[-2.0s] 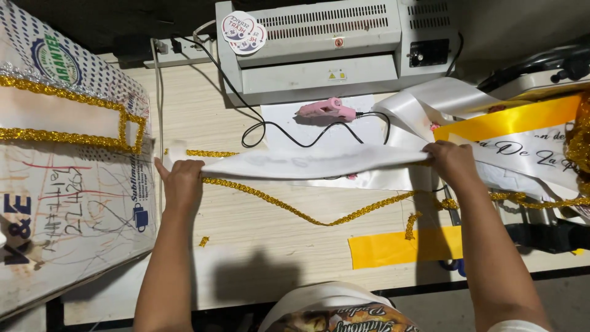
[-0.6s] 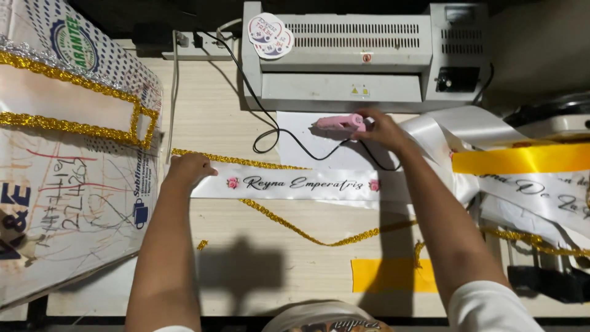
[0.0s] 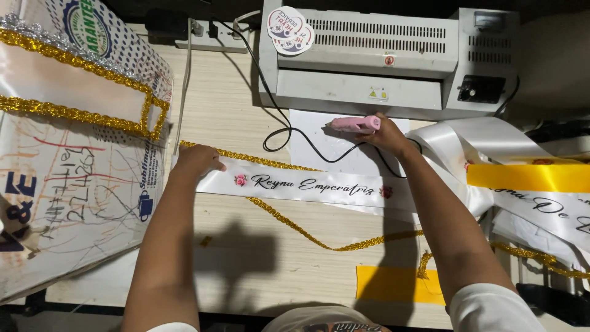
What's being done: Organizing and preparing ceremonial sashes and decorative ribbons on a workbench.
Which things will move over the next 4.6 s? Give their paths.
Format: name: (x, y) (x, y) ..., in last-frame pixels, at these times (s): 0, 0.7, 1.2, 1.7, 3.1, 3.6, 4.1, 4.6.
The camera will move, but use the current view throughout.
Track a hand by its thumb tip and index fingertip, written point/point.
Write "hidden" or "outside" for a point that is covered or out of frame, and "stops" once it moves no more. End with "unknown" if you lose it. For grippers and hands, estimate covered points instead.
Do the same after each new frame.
white "Reyna Emperatriz" sash: (313, 186) (313, 186) (313, 186) (314, 186) (312, 183) (309, 182) (285, 193) (301, 188)
pink hot glue gun: (356, 124) (378, 110) (387, 110) (379, 113) (343, 120) (348, 120) stops
left hand: (224, 171)/(213, 169) (225, 171)/(213, 170) (226, 171)/(213, 170) (227, 170)/(215, 170) (225, 164)/(216, 162) (219, 167)/(219, 166) (216, 184)/(220, 178) (203, 165)/(201, 158)
right hand: (357, 140)/(366, 125) (364, 136)/(363, 117) (369, 131)/(371, 119) (360, 133)/(364, 121) (345, 134)/(355, 117) (332, 155)/(351, 136) (287, 194)/(294, 193) (394, 209)/(396, 208)

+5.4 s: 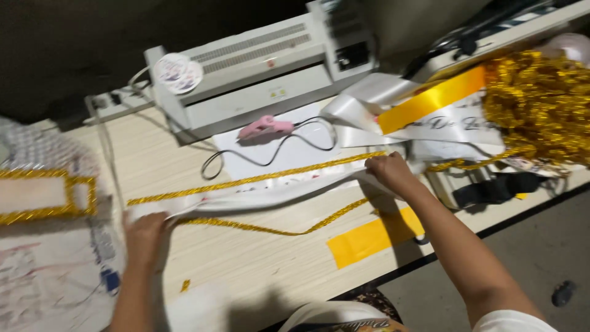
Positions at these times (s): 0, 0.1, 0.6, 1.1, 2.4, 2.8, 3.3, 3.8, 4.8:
white "Reyna Emperatriz" sash: (272, 196) (278, 196) (466, 131) (532, 113) (508, 140) stops
white "Reyna De La Paz" sash: (442, 124) (442, 124) (442, 124) (442, 124) (442, 124) (412, 127) (417, 124) (396, 114) (545, 53)
long yellow satin ribbon: (431, 100) (431, 100) (431, 100) (431, 100) (431, 100) (431, 100) (422, 94) (426, 96) outside
left hand: (169, 223)/(168, 216) (163, 223)/(163, 215) (310, 158)/(305, 160) (395, 136)/(388, 137) (432, 114)/(436, 94) (421, 85)/(426, 74) (415, 84)/(408, 88) (404, 89)/(402, 87) (565, 34)/(559, 4)
right hand: (371, 172)/(373, 169) (396, 166)/(396, 163) outside unknown

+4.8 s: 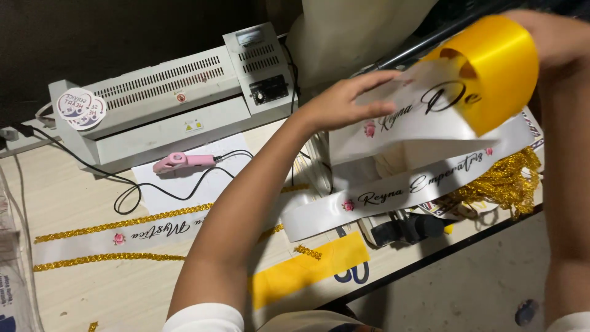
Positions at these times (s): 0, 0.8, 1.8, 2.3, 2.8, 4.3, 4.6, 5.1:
white "Reyna De La Paz" sash: (429, 106) (473, 124) (211, 234) (197, 224) (185, 214) (191, 208) stops
long yellow satin ribbon: (493, 65) (318, 126) (318, 126) (318, 126) (318, 126) (283, 135) (256, 145) (219, 165)
left hand: (391, 110)/(399, 77) (299, 190)/(311, 171) (75, 282)/(81, 273) (54, 270)/(57, 261) (52, 253)/(54, 249) outside outside outside
right hand: (489, 61)/(467, 49) (498, 76)/(487, 82) (315, 196)/(320, 185) (315, 183)/(317, 170) (310, 167)/(315, 151) (248, 120)/(251, 117) (222, 140)/(222, 139) (172, 159)/(169, 157)

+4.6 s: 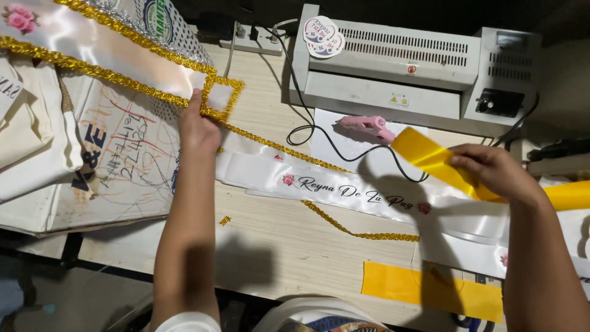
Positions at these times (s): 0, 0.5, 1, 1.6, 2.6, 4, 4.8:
long yellow satin ribbon: (466, 175) (439, 183) (395, 191) (329, 176) (281, 137) hidden (526, 179)
white sash with finished gold border: (115, 51) (112, 53) (119, 65) (120, 77) (135, 82) (121, 73) (121, 73)
left hand: (195, 90)/(202, 90) (195, 97)/(209, 105) (193, 115)/(165, 110) (175, 126)/(184, 117) (171, 138)/(201, 122) (357, 204)/(358, 198) (311, 207)/(310, 204)
right hand: (458, 160)/(450, 156) (429, 162)/(419, 156) (385, 171)/(376, 165) (296, 127)/(293, 128) (259, 108)/(259, 111) unknown

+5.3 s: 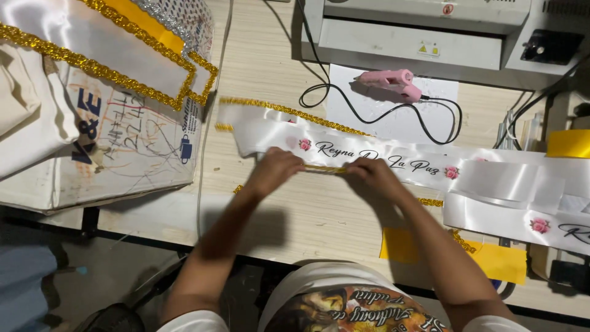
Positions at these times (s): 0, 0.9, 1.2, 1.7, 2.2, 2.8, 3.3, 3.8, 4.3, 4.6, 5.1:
long gold sequin trim: (336, 171) (358, 182) stops
left hand: (303, 170)/(301, 166) (256, 157)/(251, 151) (251, 130)/(223, 116) (266, 131)/(257, 126) (298, 160)/(304, 146) (254, 131)/(233, 120) (255, 130)/(236, 122) (254, 129)/(236, 122) (250, 125)/(235, 121) (258, 122)/(235, 115) (283, 132)/(285, 122)
right hand: (350, 170)/(349, 170) (439, 196)/(436, 197) (423, 172)/(427, 164) (387, 170)/(394, 149) (315, 163)/(310, 134) (393, 94)/(426, 73) (387, 93)/(399, 79) (388, 95)/(399, 78) (389, 96)/(400, 77) (382, 110)/(411, 87) (305, 159)/(297, 128)

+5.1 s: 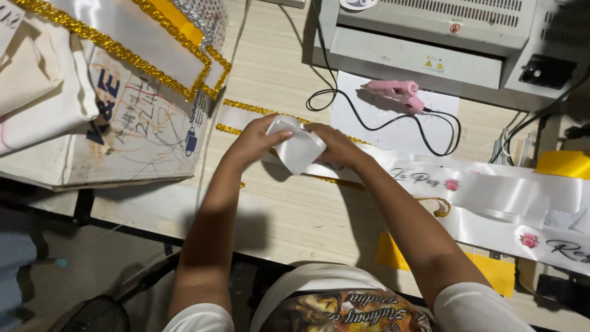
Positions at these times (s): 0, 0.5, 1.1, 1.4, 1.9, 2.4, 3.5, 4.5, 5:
white "Reyna De La Paz" sash: (380, 172) (373, 172) (383, 171) (398, 161) (375, 172) (361, 161) (370, 166) (376, 166) (392, 166)
left hand: (290, 134)/(292, 124) (255, 124)/(253, 120) (250, 132)/(246, 124) (283, 153)/(272, 148) (321, 136)/(320, 138) (245, 125)/(244, 118) (234, 146)/(225, 139) (265, 145)/(256, 138) (264, 153)/(270, 155)
right hand: (309, 163)/(302, 131) (320, 160)/(318, 149) (346, 153)/(349, 144) (373, 142)/(374, 136) (376, 180)/(372, 154) (488, 204)/(488, 194) (326, 174)/(327, 153) (330, 169)/(332, 158) (310, 167)/(305, 158)

